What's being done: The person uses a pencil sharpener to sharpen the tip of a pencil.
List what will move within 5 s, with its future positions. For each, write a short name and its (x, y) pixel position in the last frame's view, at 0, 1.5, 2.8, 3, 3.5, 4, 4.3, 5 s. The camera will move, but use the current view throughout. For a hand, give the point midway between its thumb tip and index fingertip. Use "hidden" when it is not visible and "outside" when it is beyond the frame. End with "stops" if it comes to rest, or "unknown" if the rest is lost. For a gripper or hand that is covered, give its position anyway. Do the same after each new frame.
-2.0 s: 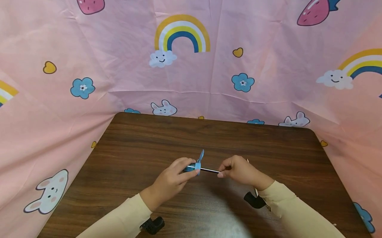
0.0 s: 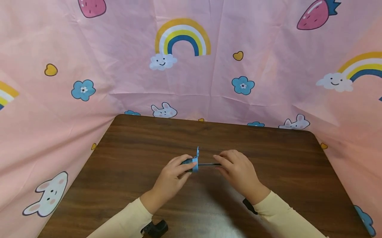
black pencil: (218, 165) (220, 165) (221, 168) (221, 169) (218, 157) (219, 168) (220, 170) (218, 158)
right hand: (209, 163) (209, 166) (212, 170) (212, 172) (211, 156) (211, 172) (210, 172) (212, 157)

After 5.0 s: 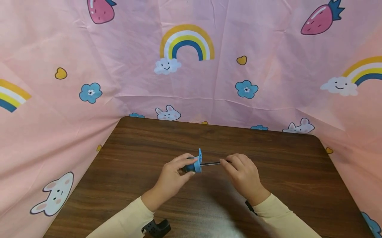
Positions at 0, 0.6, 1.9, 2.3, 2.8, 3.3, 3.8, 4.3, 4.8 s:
blue pencil sharpener with flip lid: (193, 165) (197, 171) (198, 174) (194, 166) (195, 167) (195, 167) (193, 167) (195, 169) (194, 165)
black pencil: (221, 163) (223, 176) (224, 179) (221, 164) (221, 169) (222, 168) (221, 164) (221, 174) (221, 166)
left hand: (190, 166) (192, 175) (193, 178) (191, 169) (191, 170) (192, 171) (189, 167) (191, 173) (191, 170)
right hand: (216, 161) (214, 179) (214, 182) (212, 165) (213, 169) (213, 171) (216, 162) (213, 177) (211, 165)

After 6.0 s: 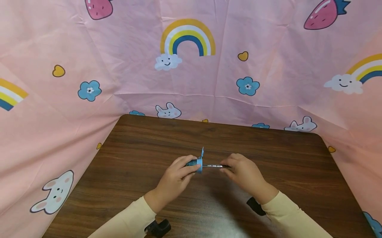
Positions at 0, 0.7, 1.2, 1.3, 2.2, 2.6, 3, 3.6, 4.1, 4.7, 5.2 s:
black pencil: (223, 166) (222, 167) (224, 174) (224, 176) (223, 166) (225, 176) (221, 162) (222, 168) (224, 175) (221, 164) (224, 172)
right hand: (213, 169) (215, 165) (215, 177) (216, 178) (217, 166) (217, 178) (213, 160) (214, 168) (215, 178) (214, 163) (213, 176)

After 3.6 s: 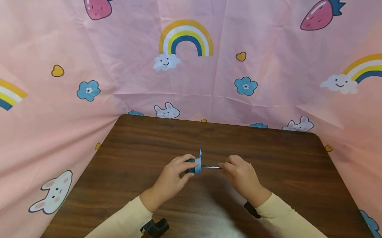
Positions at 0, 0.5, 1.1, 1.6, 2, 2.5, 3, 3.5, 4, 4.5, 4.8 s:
black pencil: (220, 167) (222, 174) (220, 163) (222, 171) (223, 174) (218, 163) (220, 166) (223, 175) (219, 165) (220, 171) (221, 172)
right hand: (212, 167) (213, 177) (212, 162) (212, 175) (213, 176) (214, 163) (215, 165) (216, 179) (212, 166) (213, 172) (214, 175)

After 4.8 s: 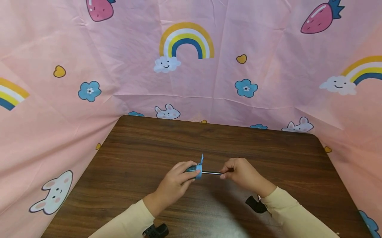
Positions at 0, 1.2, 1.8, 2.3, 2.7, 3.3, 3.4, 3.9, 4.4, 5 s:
blue pencil sharpener with flip lid: (195, 171) (192, 166) (189, 163) (187, 164) (187, 164) (187, 164) (188, 164) (190, 165) (194, 165) (195, 165)
black pencil: (221, 174) (227, 172) (230, 169) (233, 167) (239, 165) (253, 168) (255, 168) (261, 171) (267, 177) (270, 181)
left hand: (192, 176) (189, 170) (184, 166) (184, 165) (183, 165) (184, 164) (185, 164) (187, 165) (192, 165) (192, 165)
right hand: (214, 176) (219, 174) (221, 170) (227, 169) (234, 169) (247, 171) (249, 171) (256, 175) (261, 180) (265, 183)

